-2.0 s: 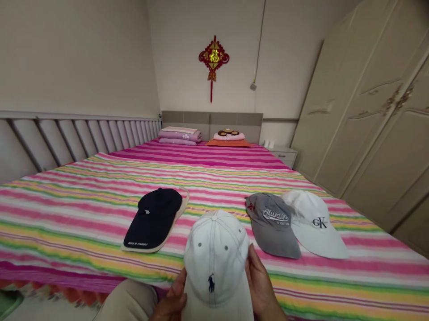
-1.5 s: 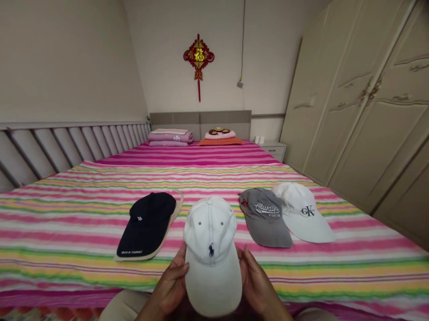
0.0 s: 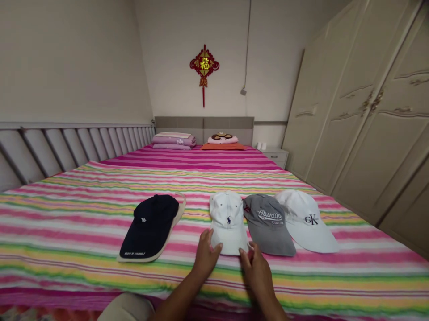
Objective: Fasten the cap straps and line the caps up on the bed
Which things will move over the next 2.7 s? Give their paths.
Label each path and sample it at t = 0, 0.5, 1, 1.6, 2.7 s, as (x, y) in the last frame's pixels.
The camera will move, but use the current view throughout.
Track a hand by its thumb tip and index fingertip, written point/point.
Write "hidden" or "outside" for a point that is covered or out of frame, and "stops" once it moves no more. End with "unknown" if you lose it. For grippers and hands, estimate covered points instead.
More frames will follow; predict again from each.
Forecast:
navy baseball cap: (150, 226) (150, 226) (150, 226) (148, 225) (134, 225)
left hand: (220, 243)/(214, 230) (226, 255)/(217, 233) (173, 260)/(173, 259) (141, 252)/(140, 248) (121, 264)/(122, 261)
right hand: (242, 248)/(247, 243) (237, 254)/(246, 247) (233, 265)/(239, 274) stops

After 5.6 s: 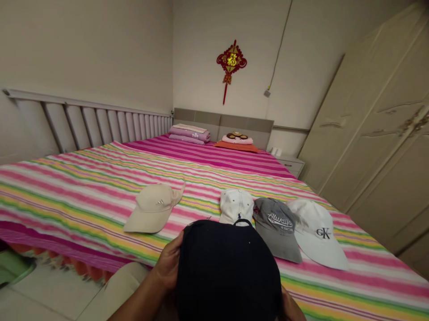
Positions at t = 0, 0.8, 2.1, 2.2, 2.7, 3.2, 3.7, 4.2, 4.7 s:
navy baseball cap: (227, 275) (224, 291) (202, 307) (203, 306) (204, 307) (206, 308) (212, 312) (210, 304) (210, 306)
left hand: (188, 234)/(200, 238) (182, 245)/(188, 245) (213, 264)/(219, 250) (215, 266)/(221, 252) (223, 274)/(223, 259) (225, 271)/(223, 254) (218, 259)/(217, 250) (212, 244)/(214, 241) (215, 249)/(217, 243)

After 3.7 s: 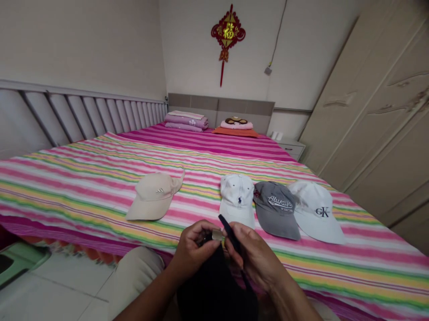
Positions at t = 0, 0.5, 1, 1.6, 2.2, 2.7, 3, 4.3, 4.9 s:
navy baseball cap: (214, 289) (212, 283) (212, 284) (213, 285) (214, 284) (215, 285) (215, 286) (216, 297) (217, 302)
left hand: (218, 241)/(218, 233) (212, 227)/(214, 225) (215, 232)/(217, 227) (219, 235)/(220, 229) (220, 238)/(217, 229) (220, 242)/(219, 232) (221, 243)/(222, 235) (213, 236)/(217, 234) (221, 244)/(223, 242)
right hand: (232, 224)/(229, 239) (231, 229)/(238, 246) (228, 231)/(236, 250) (226, 232)/(231, 246) (224, 232)/(228, 245) (225, 232)/(228, 246) (228, 236)/(233, 239) (231, 244)/(229, 258) (227, 245)/(230, 252)

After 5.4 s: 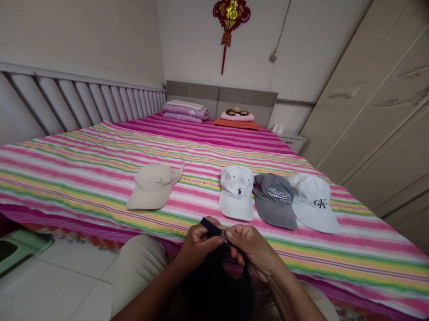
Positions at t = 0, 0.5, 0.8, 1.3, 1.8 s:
navy baseball cap: (217, 286) (218, 286) (217, 287) (218, 290) (226, 276)
left hand: (223, 238)/(224, 233) (224, 235)/(220, 238) (220, 238)/(217, 240) (218, 241)/(213, 232) (196, 215)/(212, 214)
right hand: (226, 229)/(227, 242) (223, 233)/(228, 246) (230, 230)/(227, 250) (233, 233)/(234, 252) (256, 223)/(252, 231)

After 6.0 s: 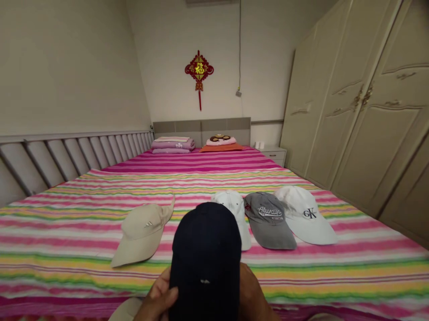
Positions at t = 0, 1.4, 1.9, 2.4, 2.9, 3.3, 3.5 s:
navy baseball cap: (206, 266) (193, 219) (194, 218) (195, 217) (196, 218) (196, 217) (194, 220)
left hand: (180, 287)/(184, 254) (180, 224)/(179, 219) (200, 234)/(178, 220) (200, 235)/(181, 218) (200, 236)/(182, 217) (197, 236)/(180, 218) (178, 244)/(172, 237)
right hand: (234, 268)/(230, 258) (257, 263)/(253, 257) stops

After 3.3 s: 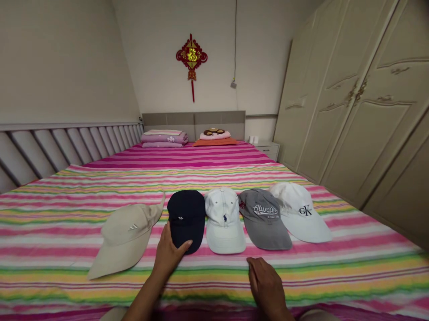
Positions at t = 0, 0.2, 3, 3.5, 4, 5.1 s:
beige baseball cap: (123, 237) (123, 237) (233, 318) outside outside outside
left hand: (188, 239)/(169, 220) (166, 250)/(160, 241) (176, 304)/(186, 289) (185, 297)/(191, 290) (193, 303)/(198, 291) (217, 304)/(215, 274)
right hand: (253, 266)/(247, 260) (252, 267)/(247, 261) (286, 293)/(268, 278) unknown

